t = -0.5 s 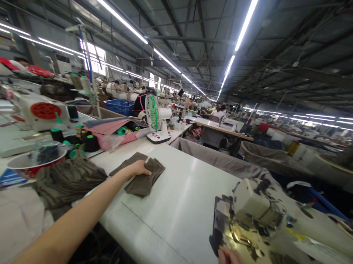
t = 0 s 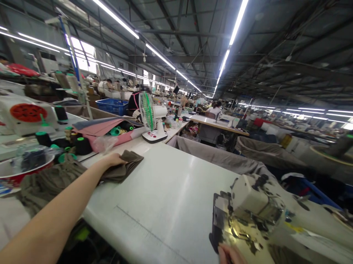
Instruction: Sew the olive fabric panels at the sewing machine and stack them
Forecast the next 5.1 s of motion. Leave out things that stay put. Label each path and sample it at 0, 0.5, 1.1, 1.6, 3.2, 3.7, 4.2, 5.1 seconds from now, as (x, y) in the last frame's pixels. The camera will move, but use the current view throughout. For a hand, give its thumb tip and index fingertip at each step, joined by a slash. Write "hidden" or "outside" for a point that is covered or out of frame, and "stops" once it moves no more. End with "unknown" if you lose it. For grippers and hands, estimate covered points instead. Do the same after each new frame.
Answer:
stack of olive fabric panels: (124, 166) (137, 164) (169, 165) (185, 199) hidden hidden hidden (180, 167)
left hand: (130, 156)/(127, 157) (141, 157)/(141, 154) (165, 163)/(167, 162) (181, 191)/(187, 191) unknown

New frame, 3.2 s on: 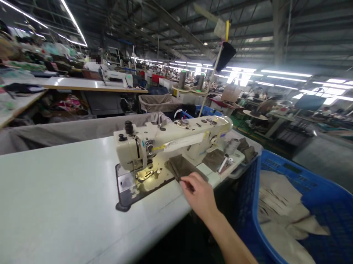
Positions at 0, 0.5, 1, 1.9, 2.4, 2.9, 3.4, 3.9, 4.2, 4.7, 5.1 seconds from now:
olive fabric panel with label: (185, 169) (189, 174) (194, 170) (133, 235) (127, 223) (128, 220) (133, 221) (133, 221) (132, 221) (131, 219) (131, 218)
right hand: (182, 183)/(179, 182) (198, 184)/(196, 187) (210, 175)/(205, 173) (156, 233)/(157, 237) (163, 207)/(156, 220) (154, 224)/(158, 230) (158, 232)/(154, 232) (164, 233)/(152, 238) (161, 234)/(156, 246) (158, 235)/(156, 245) (154, 236)/(155, 242)

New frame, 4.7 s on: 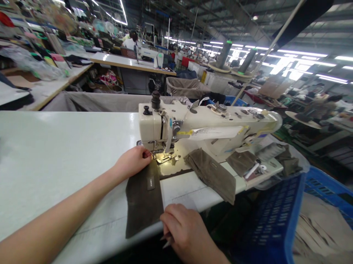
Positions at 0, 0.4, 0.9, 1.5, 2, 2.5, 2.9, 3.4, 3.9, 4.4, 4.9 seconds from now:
olive fabric panel with label: (144, 196) (144, 195) (144, 184) (144, 178) (143, 169) (142, 160) (141, 153) (138, 147) (138, 142) (136, 140) (109, 148)
olive fabric panel with label: (212, 174) (212, 174) (212, 174) (212, 174) (212, 174) (212, 174) (211, 167) (210, 166) (226, 167) (202, 195) (182, 192)
left hand: (150, 158)/(146, 163) (150, 156)/(145, 160) (145, 218)/(160, 215) (148, 220)/(159, 210) (149, 207)/(158, 197) (151, 192)/(159, 185) (150, 181)/(157, 176) (149, 170)/(155, 167) (148, 164)/(155, 162) (147, 164)/(154, 159) (125, 198)/(136, 179)
right hand: (167, 221)/(164, 231) (163, 220)/(163, 227) (172, 230)/(159, 222) (168, 220)/(159, 212) (167, 202)/(157, 197) (201, 173)/(201, 166) (203, 171)/(201, 172) (206, 168)/(205, 172) (247, 175)/(247, 175) (212, 185)/(216, 187) (184, 196)/(182, 192)

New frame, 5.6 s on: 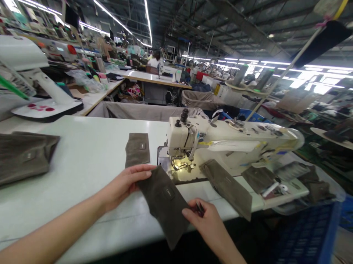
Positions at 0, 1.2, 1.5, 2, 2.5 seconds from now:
olive fabric panel with label: (164, 204) (168, 199) (167, 197) (167, 196) (167, 194)
left hand: (156, 175)/(159, 171) (170, 164)/(167, 167) (170, 162)/(166, 166) (169, 161)/(165, 166) (170, 159)/(166, 162)
right hand: (184, 210)/(186, 216) (189, 226)/(179, 226) (186, 229)/(178, 227) (182, 226)/(178, 227) (179, 224)/(178, 225)

